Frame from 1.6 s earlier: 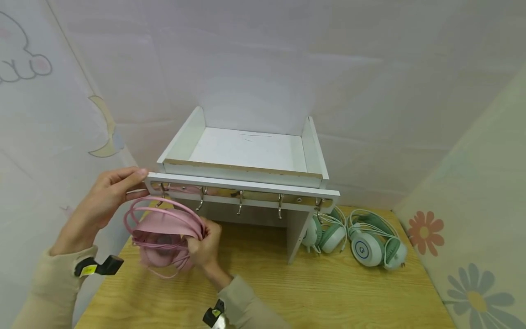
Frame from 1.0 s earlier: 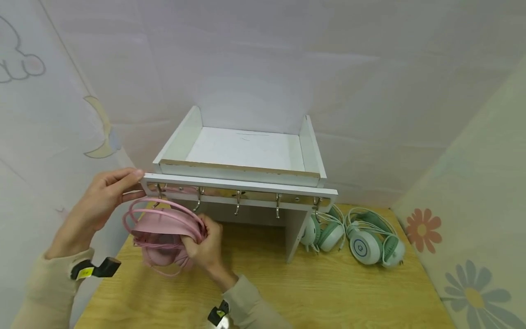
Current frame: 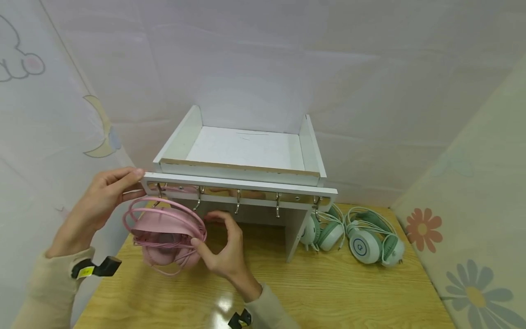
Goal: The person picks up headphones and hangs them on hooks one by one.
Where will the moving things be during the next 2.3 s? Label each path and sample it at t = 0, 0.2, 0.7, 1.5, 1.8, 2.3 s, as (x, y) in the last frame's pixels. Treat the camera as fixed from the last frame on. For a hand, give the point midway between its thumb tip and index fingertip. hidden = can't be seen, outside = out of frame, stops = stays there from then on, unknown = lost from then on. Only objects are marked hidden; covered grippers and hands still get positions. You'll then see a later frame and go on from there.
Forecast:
right hand: (205, 228) (219, 231) (253, 248) (305, 244) (319, 240) (342, 230)

